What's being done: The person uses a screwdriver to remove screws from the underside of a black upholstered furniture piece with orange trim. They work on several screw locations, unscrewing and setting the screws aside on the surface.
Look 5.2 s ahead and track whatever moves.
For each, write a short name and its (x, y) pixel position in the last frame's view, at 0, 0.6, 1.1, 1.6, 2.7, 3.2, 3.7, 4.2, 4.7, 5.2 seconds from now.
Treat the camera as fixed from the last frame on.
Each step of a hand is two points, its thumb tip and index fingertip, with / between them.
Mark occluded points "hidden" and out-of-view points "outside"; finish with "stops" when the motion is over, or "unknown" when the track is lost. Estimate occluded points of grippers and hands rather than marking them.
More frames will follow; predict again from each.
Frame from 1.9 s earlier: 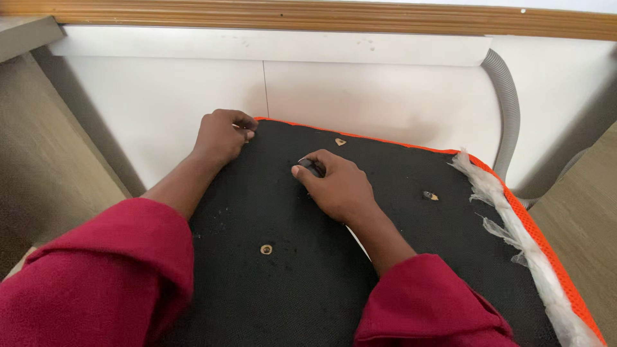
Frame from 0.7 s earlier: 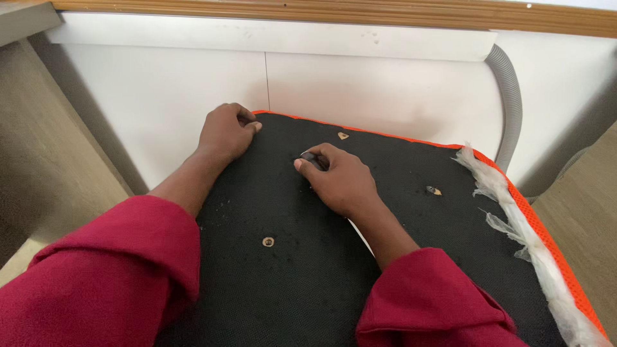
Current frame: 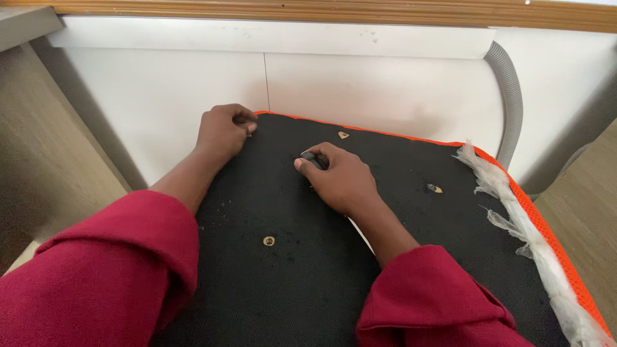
screwdriver with black and red handle: (316, 161) (294, 162) stops
left hand: (252, 127)/(253, 119) (249, 124)/(255, 109) (256, 103)/(244, 72) (242, 110)/(242, 116) (248, 118)/(232, 147) (245, 118)/(231, 146) stops
right hand: (298, 162)/(310, 156) (266, 128)/(262, 112) (265, 109)/(251, 103) (266, 104)/(268, 103) (264, 110)/(264, 105) (254, 110)/(270, 110) (253, 108)/(270, 106) (253, 108)/(271, 107) (248, 106)/(257, 99) (256, 107)/(268, 110)

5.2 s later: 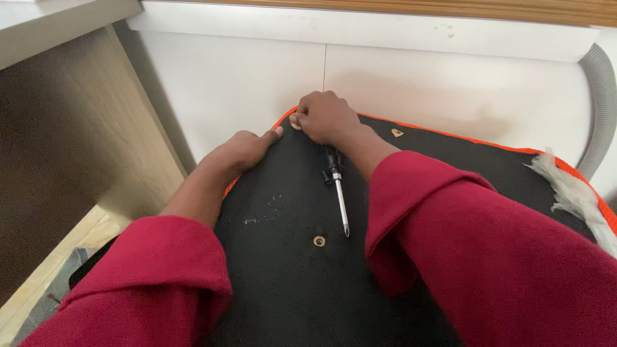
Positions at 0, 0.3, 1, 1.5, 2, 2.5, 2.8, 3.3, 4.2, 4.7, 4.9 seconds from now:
black chair seat with orange trim: (414, 238) (414, 238) (414, 238) (414, 238) (414, 238) (414, 236) (428, 268) (418, 261) stops
left hand: (279, 130)/(264, 157) (280, 130)/(263, 158) (281, 132)/(262, 159) (282, 131)/(263, 158) (279, 132)/(266, 158) (280, 130)/(262, 157) (277, 155)/(252, 175) (276, 145)/(263, 162) (275, 140)/(264, 158) (271, 142)/(262, 158) (271, 140)/(260, 155)
right hand: (293, 120)/(304, 122) (287, 117)/(298, 116) (294, 123)/(302, 119) (289, 127)/(307, 116) (292, 122)/(302, 119) (291, 123)/(301, 117) (286, 143)/(296, 137) (284, 145)/(293, 125) (286, 145)/(296, 138) (279, 146)/(286, 125) (286, 145)/(300, 142)

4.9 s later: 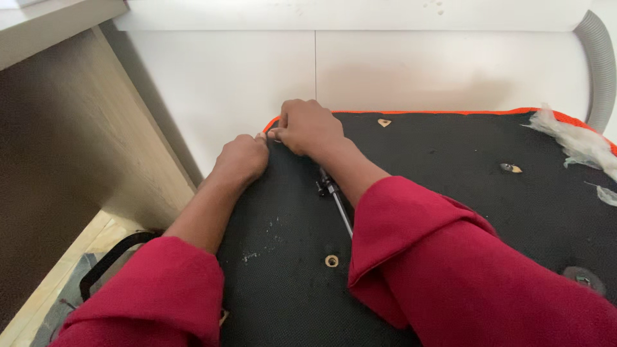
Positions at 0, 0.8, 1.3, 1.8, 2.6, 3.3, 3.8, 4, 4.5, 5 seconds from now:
right hand: (274, 137)/(289, 133) (273, 136)/(283, 128) (270, 136)/(279, 128) (272, 137)/(274, 126) (271, 136)/(273, 114) (275, 134)/(288, 131) (273, 136)/(282, 130) (273, 136)/(277, 121) (271, 136)/(282, 123) (273, 137)/(289, 127)

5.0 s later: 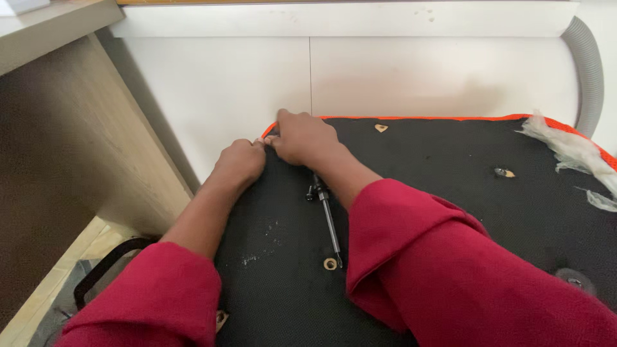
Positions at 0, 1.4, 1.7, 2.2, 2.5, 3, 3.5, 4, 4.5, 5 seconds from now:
screwdriver with black and red handle: (322, 190) (322, 190) (329, 188) (324, 31) (299, 77) (315, 78) (301, 77) (295, 70) (279, 71) (287, 67)
left hand: (259, 139)/(249, 153) (277, 139)/(277, 133) (286, 139)/(276, 136) (283, 130)/(275, 133) (283, 135)/(276, 132) stops
right hand: (269, 141)/(285, 131) (282, 142)/(309, 114) (298, 171)/(311, 129) (302, 20)/outside (287, 81)/(311, 37) (312, 80)/(342, 39) (301, 82)/(327, 32) (294, 62)/(312, 12) (281, 56)/(284, 8) (294, 51)/outside

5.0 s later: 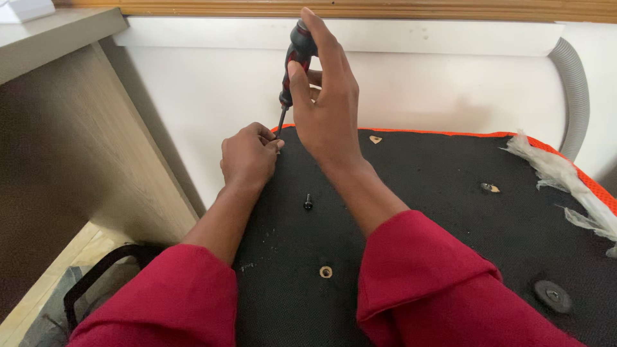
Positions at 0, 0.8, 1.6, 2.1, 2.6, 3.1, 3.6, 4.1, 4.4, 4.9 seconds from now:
left hand: (280, 144)/(272, 143) (281, 148)/(272, 146) (281, 146)/(273, 143) (280, 145)/(273, 145) (283, 146)/(273, 146) (282, 145)/(274, 144) (280, 150)/(272, 145) (255, 147)/(263, 142) stops
right hand: (296, 65)/(307, 16) (276, 76)/(291, 22) (285, 73)/(300, 18) (295, 74)/(313, 19) (290, 80)/(310, 29) (288, 70)/(306, 19) (287, 73)/(306, 20) (291, 74)/(313, 18) (292, 75)/(307, 16) (299, 69)/(310, 12)

